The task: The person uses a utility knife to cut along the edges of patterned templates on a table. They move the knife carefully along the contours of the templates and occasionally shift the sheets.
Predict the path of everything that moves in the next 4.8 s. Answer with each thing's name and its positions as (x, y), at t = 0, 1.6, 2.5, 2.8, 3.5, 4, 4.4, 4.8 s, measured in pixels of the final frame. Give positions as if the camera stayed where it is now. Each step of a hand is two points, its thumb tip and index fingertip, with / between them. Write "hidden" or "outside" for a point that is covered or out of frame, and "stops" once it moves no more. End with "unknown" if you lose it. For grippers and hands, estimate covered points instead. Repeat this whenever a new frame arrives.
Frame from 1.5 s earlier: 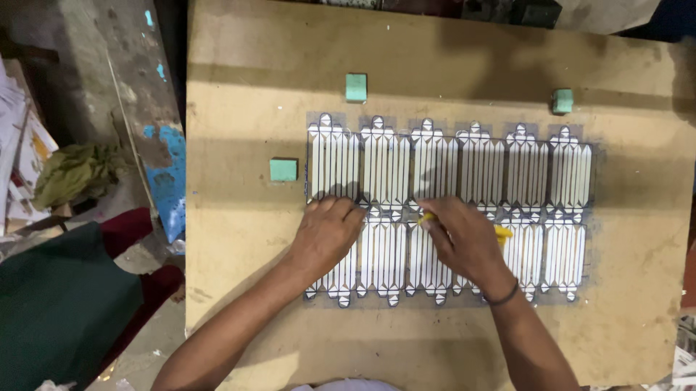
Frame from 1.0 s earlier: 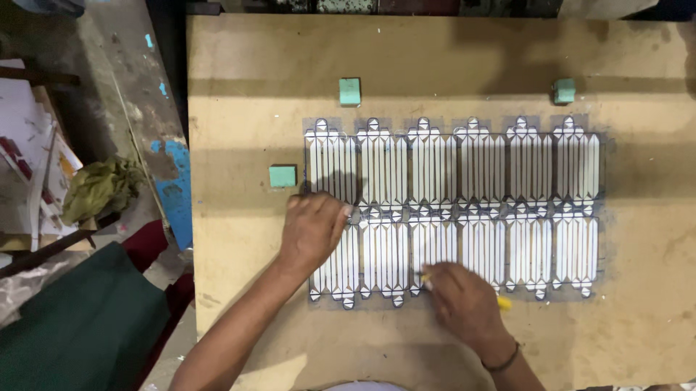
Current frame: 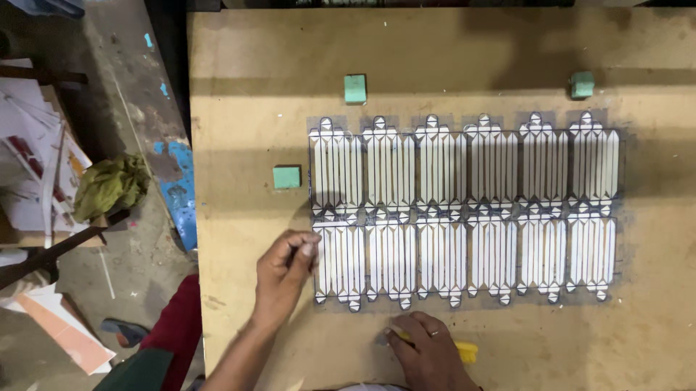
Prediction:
yellow utility knife: (435, 343) hidden hidden hidden (424, 326) stops
small white paper strip: hidden hidden hidden hidden (450, 346) (365, 333) (361, 292) (362, 277)
left hand: (311, 246)/(317, 239) (449, 271)/(453, 265) (424, 292)/(423, 287) (453, 308)/(451, 302) (441, 351)/(446, 332) (352, 339)/(356, 331) (353, 304)/(351, 294) (349, 283)/(349, 274)
right hand: (399, 350)/(391, 334) outside outside outside (457, 352)/(467, 339) (374, 329)/(392, 312) (368, 296)/(369, 292) (369, 283)/(378, 267)

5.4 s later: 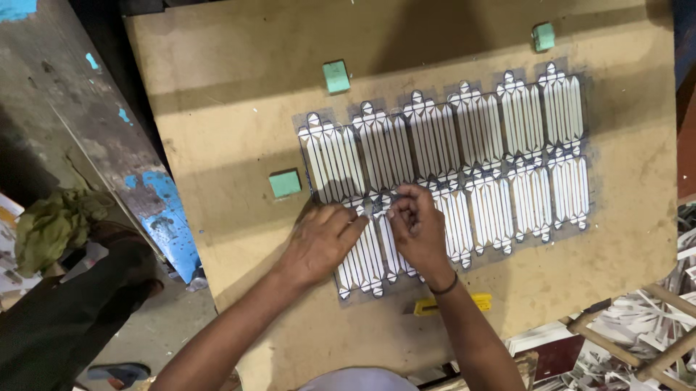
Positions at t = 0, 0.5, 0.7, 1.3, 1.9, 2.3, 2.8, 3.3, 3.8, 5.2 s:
left hand: (353, 238)/(363, 220) (348, 243)/(361, 224) (348, 243)/(361, 225) (346, 240)/(359, 224) (349, 238)/(365, 218) (349, 238)/(366, 216) (351, 237)/(367, 216) (351, 239)/(366, 217) (345, 238)/(362, 217) (242, 283)/(243, 297)
right hand: (390, 211)/(400, 191) (386, 208)/(392, 183) (386, 208)/(392, 184) (383, 208)/(391, 184) (383, 208)/(390, 185) (414, 203)/(421, 183) (383, 208)/(390, 185) (383, 209)/(384, 186) (384, 202)/(391, 184) (437, 332)/(434, 317)

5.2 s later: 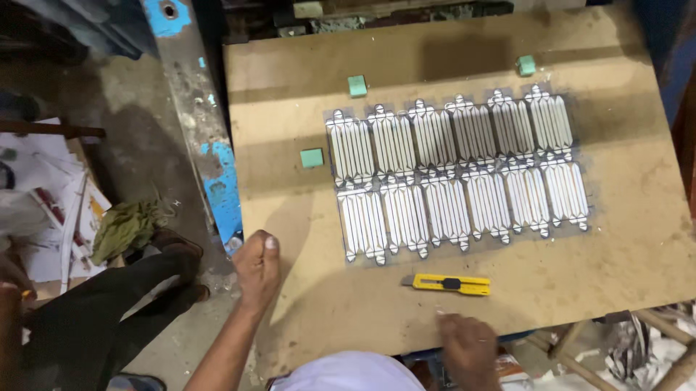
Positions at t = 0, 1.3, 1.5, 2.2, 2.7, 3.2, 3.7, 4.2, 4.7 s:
yellow utility knife: (448, 283) (427, 208) (427, 203) (424, 206) (424, 206) (422, 190) (410, 164) (409, 165) (405, 168)
left hand: (273, 237)/(271, 252) (344, 200)/(352, 178) (362, 230)/(368, 224) (351, 227)/(361, 207) (357, 213)/(361, 197) (340, 212)/(340, 203) (346, 228)/(354, 210) stops
right hand: (443, 329)/(439, 310) (405, 210)/(404, 193) (412, 206)/(403, 180) (397, 221)/(377, 206) (401, 214)/(382, 200) (396, 205)/(379, 197) (381, 188)/(378, 189) (380, 189)/(378, 191) (375, 194)/(373, 196)

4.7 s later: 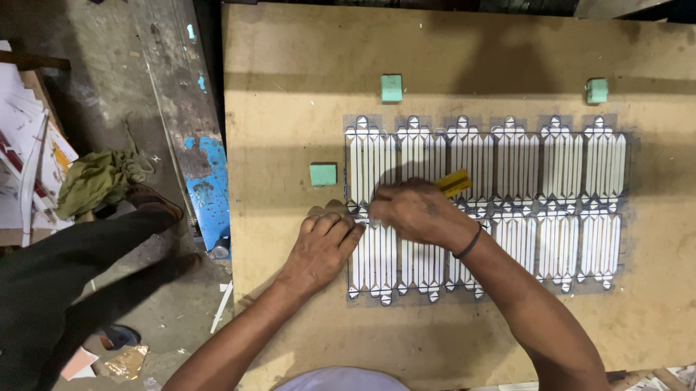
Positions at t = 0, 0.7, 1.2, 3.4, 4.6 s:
yellow utility knife: (428, 194) (424, 197) (417, 191) hidden (522, 364)
left hand: (347, 245)/(360, 226) (332, 244)/(345, 227) (338, 246)/(349, 227) (316, 206)/(317, 183) (359, 208)/(361, 203)
right hand: (386, 212)/(383, 213) (382, 209)/(378, 210) (375, 215)/(367, 215) (487, 349)/(491, 347) (488, 343)/(490, 338)

